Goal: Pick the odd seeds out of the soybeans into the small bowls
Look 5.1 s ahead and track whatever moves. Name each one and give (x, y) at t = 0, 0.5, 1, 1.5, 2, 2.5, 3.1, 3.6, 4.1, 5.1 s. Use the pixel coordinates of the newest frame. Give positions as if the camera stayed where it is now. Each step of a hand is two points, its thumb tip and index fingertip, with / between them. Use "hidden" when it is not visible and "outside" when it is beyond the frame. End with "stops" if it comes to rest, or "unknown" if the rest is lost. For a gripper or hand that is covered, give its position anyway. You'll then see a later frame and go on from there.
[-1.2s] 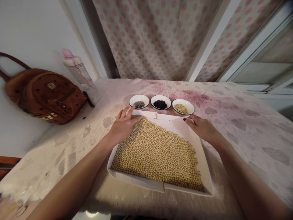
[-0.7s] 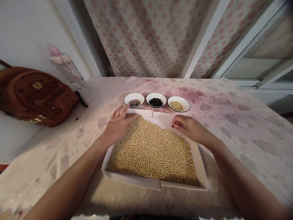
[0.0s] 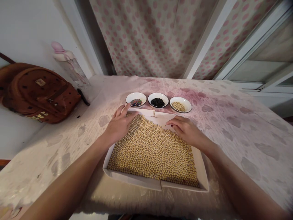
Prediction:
right hand: (174, 125)/(166, 126) (170, 124)/(169, 127) (187, 111)/(185, 110) (178, 125)/(176, 127) (178, 128)/(177, 131) (177, 127)/(177, 130) (188, 112)/(184, 110) (177, 131)/(176, 132) (177, 130)/(177, 131) (187, 112)/(187, 111)

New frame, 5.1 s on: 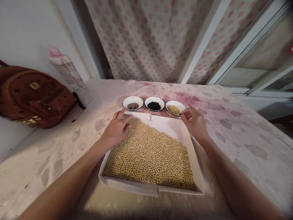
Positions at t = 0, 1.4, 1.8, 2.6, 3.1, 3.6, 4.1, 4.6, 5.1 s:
right hand: (182, 115)/(182, 114) (179, 133)/(181, 135) (179, 136)/(182, 138) (174, 134)/(173, 137) (173, 134)/(173, 137) (173, 132)/(171, 136) (185, 113)/(184, 112) (171, 126)/(168, 126) (167, 130)/(167, 132)

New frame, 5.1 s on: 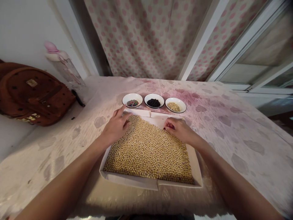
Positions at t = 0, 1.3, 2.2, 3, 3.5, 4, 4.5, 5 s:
left hand: (129, 122)/(133, 115) (129, 120)/(131, 113) (129, 119)/(131, 114) (135, 123)/(140, 123) stops
right hand: (167, 127)/(166, 129) (176, 130)/(178, 133) (177, 121)/(172, 123) (170, 129)/(170, 130) (170, 128)/(170, 131) (170, 127)/(169, 128) stops

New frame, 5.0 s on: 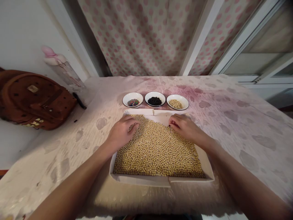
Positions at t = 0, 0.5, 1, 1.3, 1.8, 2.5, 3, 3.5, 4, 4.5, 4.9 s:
right hand: (171, 124)/(171, 126) (173, 125)/(170, 128) (185, 107)/(183, 106) (185, 107)/(182, 106) (169, 128)/(169, 129) (170, 125)/(170, 127) (172, 124)/(171, 126) (172, 123)/(171, 125) (174, 125)/(172, 126) (176, 123)/(175, 126) (176, 120)/(175, 122)

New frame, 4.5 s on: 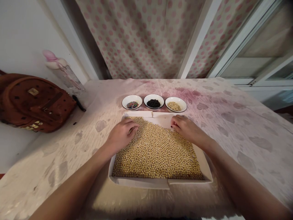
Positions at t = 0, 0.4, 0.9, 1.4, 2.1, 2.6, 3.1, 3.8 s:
right hand: (174, 125)/(173, 128) (175, 122)/(174, 124) (185, 109)/(183, 108) (177, 127)/(175, 129) (175, 127)/(175, 128) (175, 120)/(174, 121) (187, 110)/(185, 108) (172, 129)/(171, 129)

